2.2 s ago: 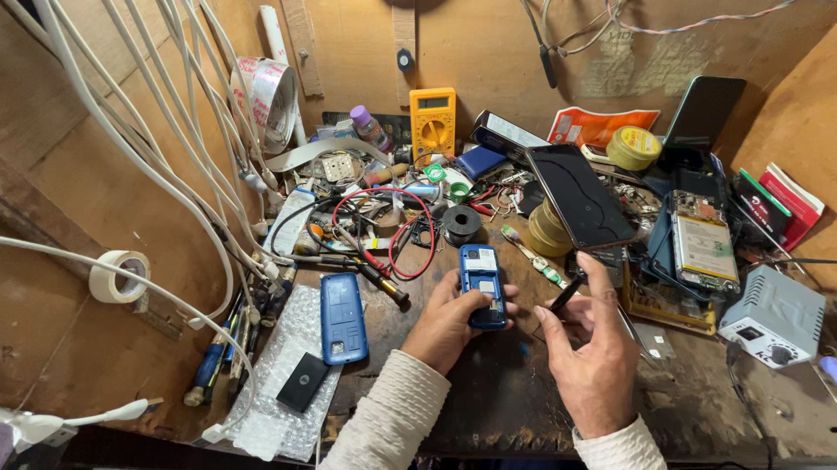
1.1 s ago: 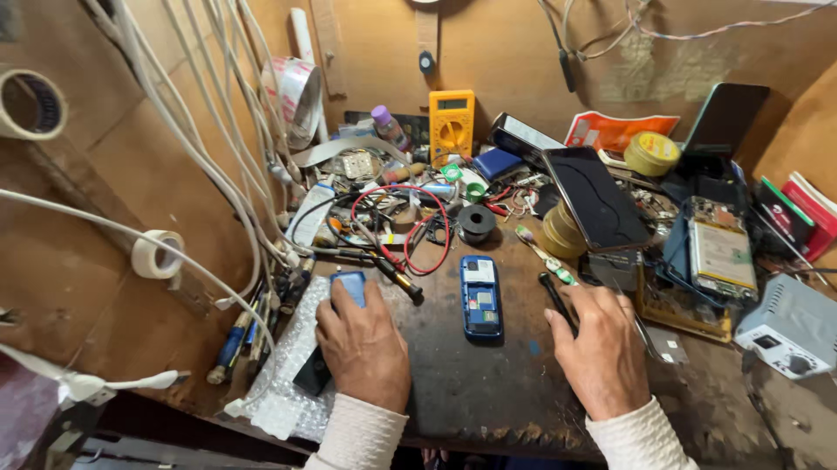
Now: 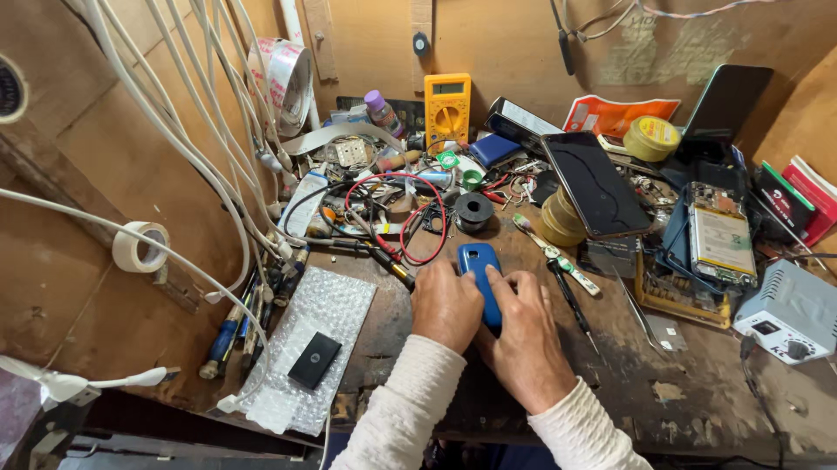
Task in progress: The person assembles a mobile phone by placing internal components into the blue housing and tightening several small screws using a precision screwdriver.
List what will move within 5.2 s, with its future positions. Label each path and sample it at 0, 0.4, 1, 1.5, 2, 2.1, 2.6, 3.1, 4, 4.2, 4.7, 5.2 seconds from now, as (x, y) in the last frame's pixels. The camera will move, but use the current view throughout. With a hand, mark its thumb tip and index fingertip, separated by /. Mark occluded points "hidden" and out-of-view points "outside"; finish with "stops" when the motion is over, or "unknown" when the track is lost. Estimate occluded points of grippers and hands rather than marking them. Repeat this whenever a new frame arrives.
blue phone body: (483, 290) (492, 285) (491, 281) (482, 279) (455, 286) (454, 284) (462, 290) (470, 289) (491, 318) (490, 316) (492, 316) (497, 309)
blue phone back cover: (483, 282) (489, 275) (495, 275) (491, 276) (507, 280) (494, 280) (425, 255) stops
black precision screwdriver: (573, 307) (573, 307) (573, 307) (573, 307) (567, 291) (565, 288) (559, 272) (571, 276) (517, 234) (507, 233) (499, 226) (501, 223)
left hand: (471, 273)/(457, 277) (485, 262)/(466, 269) (469, 263)/(492, 245) (473, 269)/(485, 246) (441, 262)/(456, 267) (438, 259)/(450, 264) (463, 278)/(456, 270) (462, 262)/(469, 254) (495, 291)/(498, 269) (494, 291)/(498, 271) (496, 288)/(502, 272) (498, 282)/(504, 267)
right hand: (475, 325)/(492, 266) (471, 321)/(498, 263) (488, 306)/(507, 265) (481, 315)/(503, 270) (529, 287)/(521, 276) (511, 282)/(502, 269) (556, 288)/(565, 279) (576, 294)/(581, 279) (504, 245)/(541, 192) (494, 248)/(524, 196) (482, 241)/(507, 185) (486, 229)/(503, 178)

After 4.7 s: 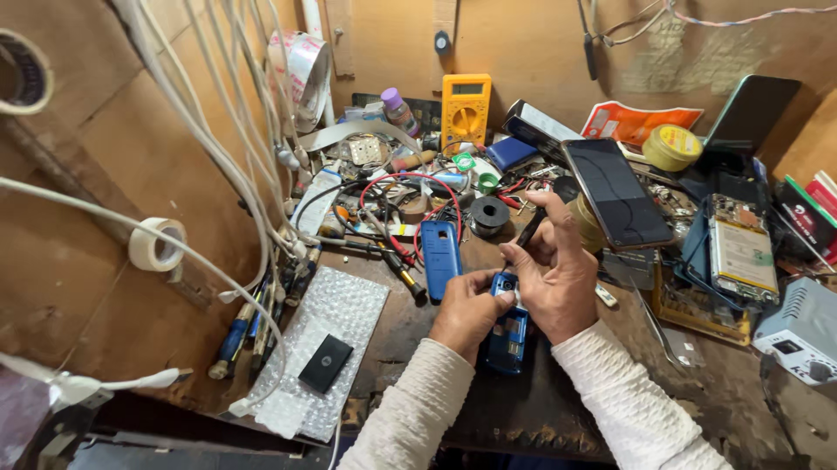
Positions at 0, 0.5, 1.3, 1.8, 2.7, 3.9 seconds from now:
blue phone body: (507, 322) (512, 316) (511, 315) (512, 316) (511, 315) (500, 288)
black precision screwdriver: (527, 234) (530, 230) (524, 230) (524, 230) (523, 229) (594, 264)
left hand: (513, 294)/(518, 278) (515, 288)/(521, 273) (514, 287)/(511, 265) (514, 290)/(514, 270) (513, 287)/(515, 270) (495, 262)/(504, 249)
right hand: (504, 247)/(535, 191) (510, 235)/(532, 183) (514, 226)/(530, 188) (521, 219)/(529, 183) (515, 218)/(531, 184) (590, 259)/(629, 217)

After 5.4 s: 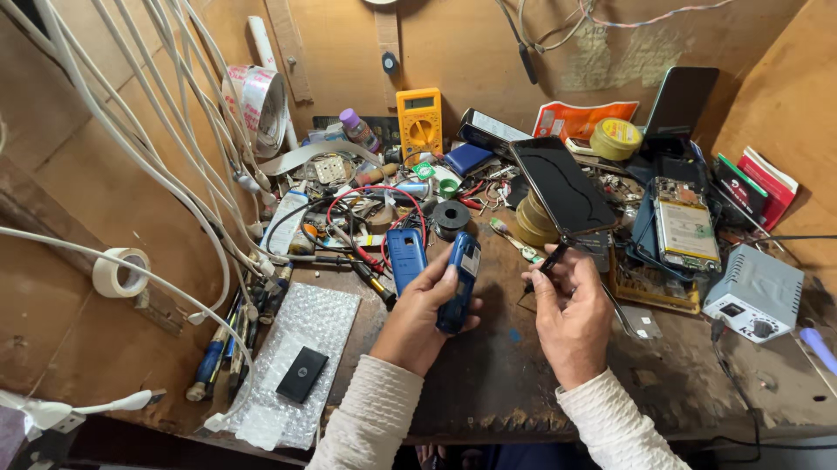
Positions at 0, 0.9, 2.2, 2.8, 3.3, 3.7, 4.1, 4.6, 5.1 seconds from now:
blue phone body: (459, 283) (469, 279) (477, 281) (479, 282) (480, 279) (493, 275) (465, 283) (443, 294) (455, 305)
black precision screwdriver: (545, 265) (533, 220) (538, 222) (538, 223) (528, 225) (536, 243) (557, 251) (556, 256) (540, 254)
left hand: (453, 271)/(458, 244) (482, 284)/(466, 235) (497, 288)/(473, 235) (497, 287)/(473, 233) (504, 287)/(476, 236) (513, 292)/(481, 236) (474, 283)/(457, 240) (440, 283)/(449, 258) (442, 291)/(436, 261)
right hand: (537, 274)/(549, 249) (512, 223)/(532, 212) (521, 225)/(539, 217) (519, 224)/(538, 217) (512, 224)/(530, 217) (521, 245)/(537, 238) (540, 252)/(558, 245) (537, 256)/(553, 248) (525, 262)/(534, 252)

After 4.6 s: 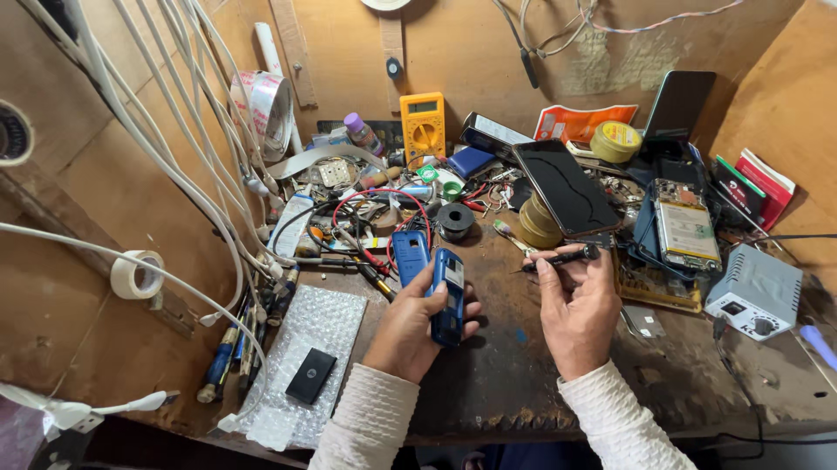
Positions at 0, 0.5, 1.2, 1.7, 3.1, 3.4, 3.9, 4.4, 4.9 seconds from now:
blue phone body: (447, 296) (460, 307) (476, 327) (478, 330) (482, 334) (482, 333) (482, 332) (473, 314) (473, 315)
black precision screwdriver: (560, 258) (543, 256) (533, 254) (519, 242) (499, 244) (499, 242) (497, 245) (494, 228) (495, 234)
left hand: (445, 285)/(453, 260) (447, 293)/(440, 264) (466, 301)/(458, 279) (471, 303)/(471, 276) (476, 306)/(476, 281) (476, 307)/(476, 281) (474, 304)/(474, 282) (468, 285)/(471, 268) (469, 282)/(470, 267)
right hand: (541, 258)/(556, 250) (529, 264)/(538, 255) (518, 259)/(528, 243) (507, 247)/(546, 198) (482, 255)/(502, 210) (482, 259)/(504, 206) (491, 244)/(504, 204) (487, 233)/(499, 192) (491, 236)/(503, 196)

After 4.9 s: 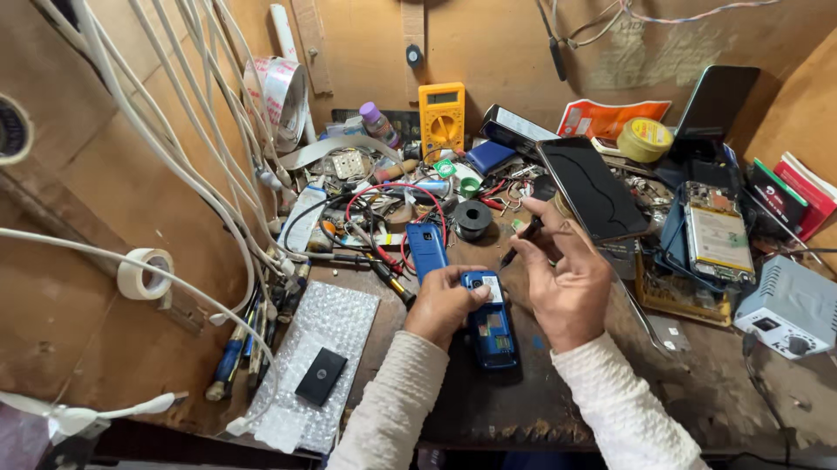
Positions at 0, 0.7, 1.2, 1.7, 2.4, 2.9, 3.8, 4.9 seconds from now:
blue phone body: (489, 320) (490, 320) (491, 318) (489, 321) (490, 322) (489, 321) (491, 322) (489, 299)
black precision screwdriver: (521, 240) (523, 238) (527, 236) (525, 236) (528, 242) (521, 238) (524, 233) (513, 209)
left hand: (486, 286)/(487, 270) (487, 288)/(488, 271) (488, 289)/(489, 271) (486, 290)/(488, 272) (487, 290)/(487, 272) (486, 291)/(487, 272) (488, 292)/(488, 273) (490, 268)/(493, 251)
right hand: (515, 243)/(531, 201) (516, 247)/(529, 199) (506, 248)/(528, 203) (506, 247)/(526, 201) (516, 245)/(532, 200) (516, 239)/(525, 191) (513, 235)/(526, 188) (494, 224)/(511, 172)

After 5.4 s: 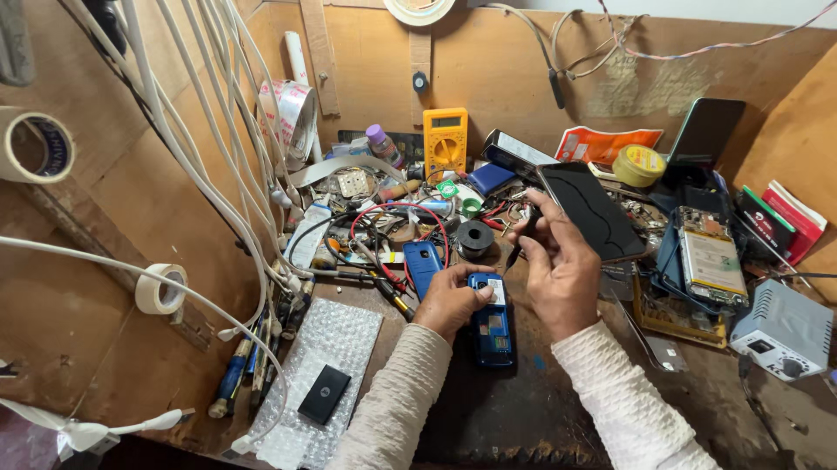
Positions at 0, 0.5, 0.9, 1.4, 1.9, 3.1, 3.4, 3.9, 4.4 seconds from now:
blue phone body: (490, 320) (487, 321) (494, 321) hidden hidden (449, 286) (452, 288) (477, 276) (485, 278)
black precision screwdriver: (524, 235) (548, 254) (564, 276) (570, 283) (575, 283) (515, 274) (516, 263) (540, 244) (536, 256)
left hand: (491, 290)/(492, 272) (488, 292)/(490, 273) (495, 288)/(493, 275) (503, 284)/(497, 289) (494, 280)/(494, 279) (444, 274)/(448, 267) (432, 264)/(449, 270) (450, 260)/(477, 248) (466, 268)/(479, 244)
right hand: (521, 236)/(528, 189) (557, 253)/(585, 207) (560, 279)/(592, 236) (565, 281)/(599, 244) (568, 283)/(602, 245) (499, 292)/(520, 275) (496, 275)/(519, 256) (537, 268)/(530, 265) (515, 271)/(557, 221)

